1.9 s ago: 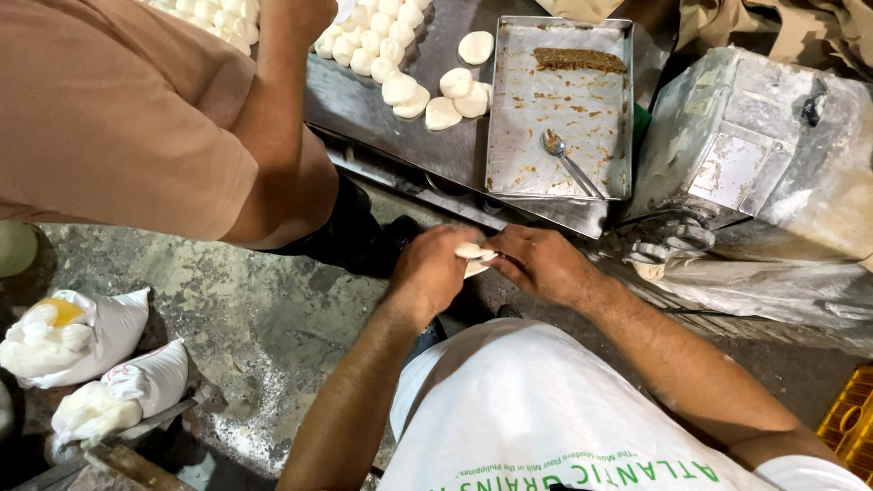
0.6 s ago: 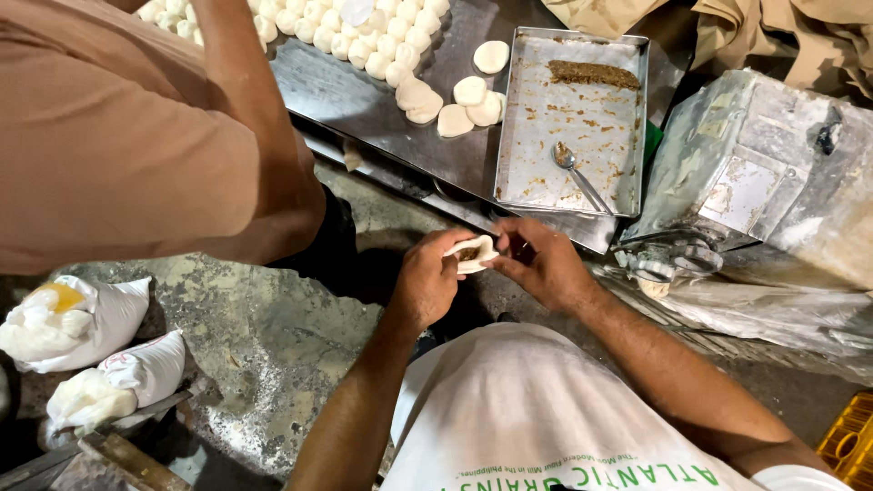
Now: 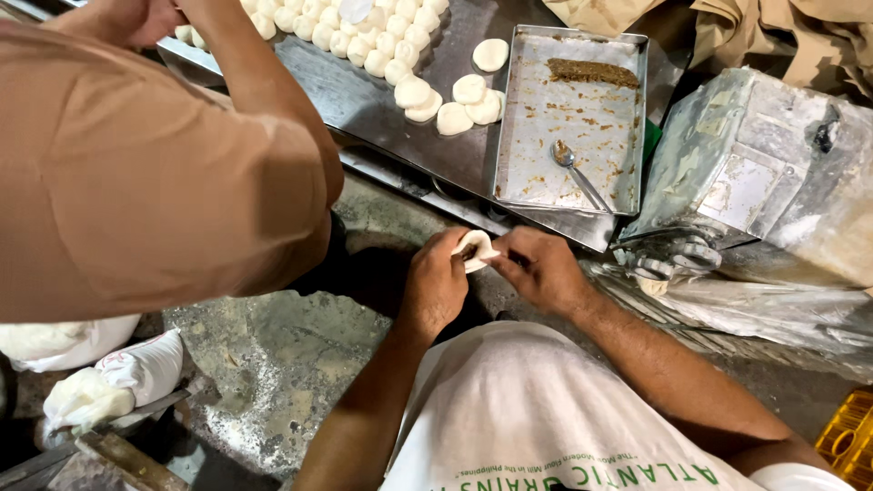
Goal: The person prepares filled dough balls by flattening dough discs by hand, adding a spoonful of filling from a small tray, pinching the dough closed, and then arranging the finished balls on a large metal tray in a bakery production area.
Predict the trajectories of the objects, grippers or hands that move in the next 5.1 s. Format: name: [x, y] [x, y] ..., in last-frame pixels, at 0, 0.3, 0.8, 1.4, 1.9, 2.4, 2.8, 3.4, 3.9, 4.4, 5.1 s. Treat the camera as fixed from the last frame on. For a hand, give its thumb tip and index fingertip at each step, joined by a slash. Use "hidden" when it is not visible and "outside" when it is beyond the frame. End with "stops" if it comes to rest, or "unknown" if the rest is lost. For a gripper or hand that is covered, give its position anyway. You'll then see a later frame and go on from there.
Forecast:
left hand: [458, 255]/[465, 231] [460, 255]/[463, 229] [457, 258]/[465, 236] [456, 258]/[457, 233] [424, 231]/[462, 227] [420, 231]/[471, 245] [438, 234]/[471, 241] [437, 235]/[471, 250] [447, 238]/[472, 250] [450, 240]/[471, 244] [461, 237]/[469, 260]
right hand: [492, 263]/[495, 249] [491, 263]/[490, 250] [483, 266]/[487, 247] [481, 267]/[481, 257] [483, 263]/[485, 251] [481, 273]/[485, 257] [488, 273]/[485, 262] [483, 279]/[487, 260] [487, 276]/[489, 269] [485, 277]/[491, 267] [482, 280]/[486, 256]

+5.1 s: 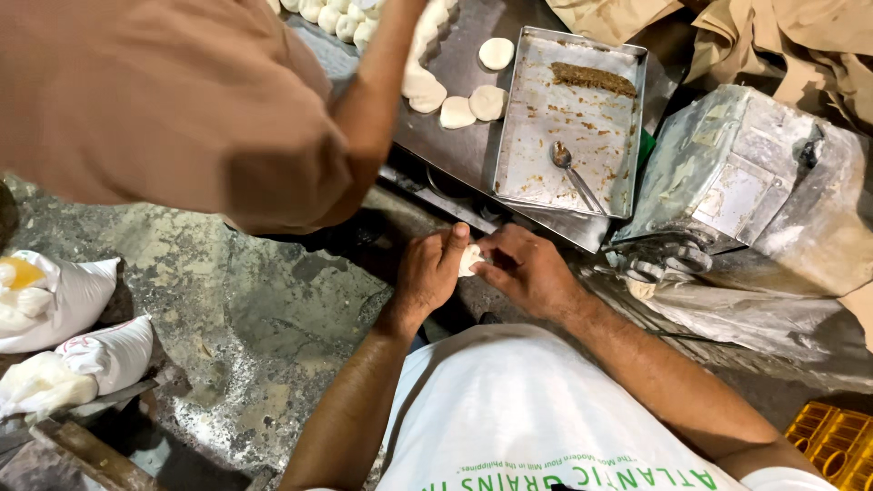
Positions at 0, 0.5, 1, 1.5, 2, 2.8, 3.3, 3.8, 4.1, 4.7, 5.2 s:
filled dough ball: [471, 259] [469, 265] [467, 267] [464, 272] [465, 281] [458, 401] [329, 443] [155, 421] [87, 389] outside outside
left hand: [460, 226]/[464, 252] [462, 227]/[472, 254] [461, 230]/[469, 251] [460, 234]/[465, 261] [470, 266]/[470, 244] [451, 358]/[458, 381] [304, 399]/[347, 417] [191, 419]/[159, 391] [115, 379]/[103, 363] outside outside
right hand: [477, 271]/[483, 248] [479, 274]/[482, 265] [479, 274]/[481, 256] [478, 278]/[475, 270] [476, 291]/[476, 278] [473, 410]/[471, 397] [340, 453]/[322, 444] [152, 420]/[145, 408] [82, 386]/[74, 377] outside outside

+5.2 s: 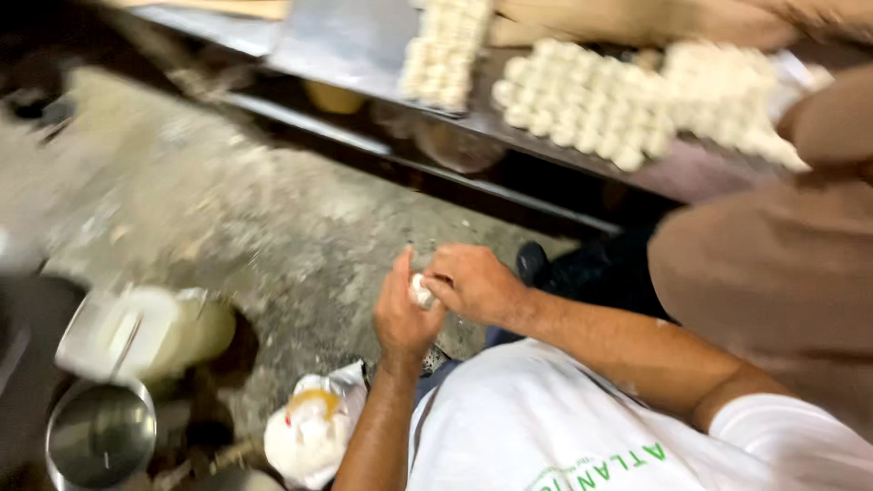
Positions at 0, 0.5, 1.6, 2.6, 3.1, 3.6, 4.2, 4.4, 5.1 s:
filled dough ball: [421, 291] [397, 125] outside outside outside outside [494, 5] [478, 19] outside
round white paper liner: [783, 101] [783, 101] [757, 97] [661, 61] [493, 34] [479, 23] [479, 23] [471, 30] hidden
left hand: [439, 289]/[417, 261] [414, 150]/[400, 126] outside outside outside outside/[459, 16] outside/[408, 9] outside/[379, 8] [285, 2]/[310, 23]
right hand: [431, 290]/[435, 283] [398, 134]/[405, 135] [724, 80]/[748, 73] [662, 45]/[678, 44] [483, 48]/[492, 35] [433, 37]/outside [485, 30]/[500, 10] [473, 44]/[484, 23] outside

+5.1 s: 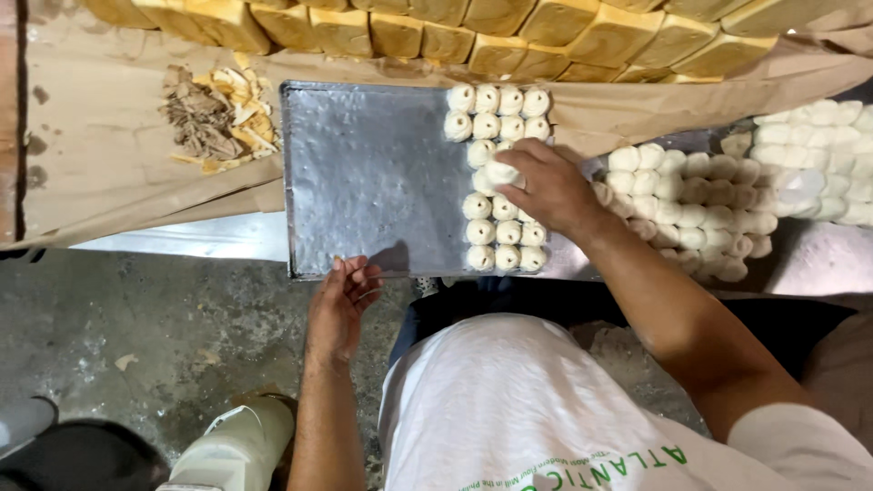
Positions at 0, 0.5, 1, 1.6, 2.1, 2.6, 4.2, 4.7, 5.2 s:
filled dough ball: [502, 172] [445, 155] [456, 163] [473, 155] stops
left hand: [334, 265]/[363, 263] [330, 288]/[351, 283] [455, 188]/[432, 153] [465, 179]/[445, 147] [419, 203]/[394, 186] [424, 143]/[414, 145] [559, 174]/[553, 178] unknown
right hand: [500, 194]/[500, 161] [452, 173]/[447, 138] [631, 282]/[640, 274] [622, 424]/[626, 417] [627, 359]/[632, 355] [625, 378]/[622, 379] [817, 264]/[811, 262] outside outside

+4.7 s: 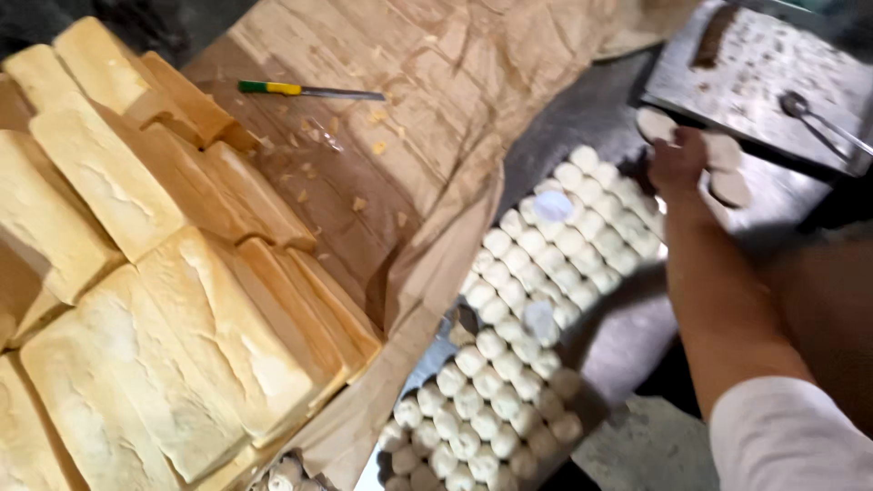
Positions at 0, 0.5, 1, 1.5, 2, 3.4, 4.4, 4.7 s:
flat dough disc: [656, 125] [655, 146] outside outside outside outside hidden hidden
right hand: [657, 135]/[676, 126] [646, 149]/[663, 160] outside/[444, 470] outside outside outside outside outside

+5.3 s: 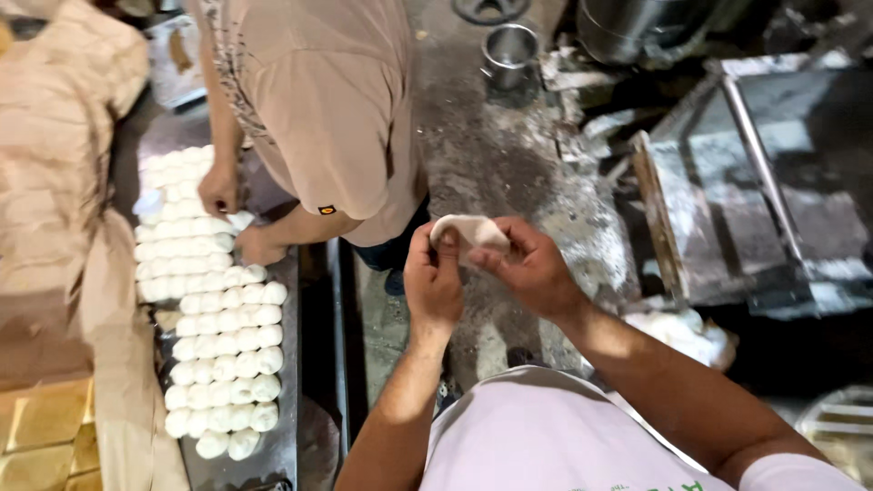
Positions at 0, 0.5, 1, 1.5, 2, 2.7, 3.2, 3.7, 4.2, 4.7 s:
flat dough disc: [469, 236] [500, 243] [616, 210] [676, 170] [686, 12] outside outside outside outside outside
left hand: [451, 233]/[453, 223] [475, 236]/[479, 227] [599, 195]/[601, 192] [664, 152]/[653, 150] outside outside outside outside outside outside
right hand: [478, 257]/[478, 236] [515, 243]/[516, 236] [639, 196]/[619, 198] [696, 146]/[683, 149] [707, 1]/outside outside outside outside outside outside

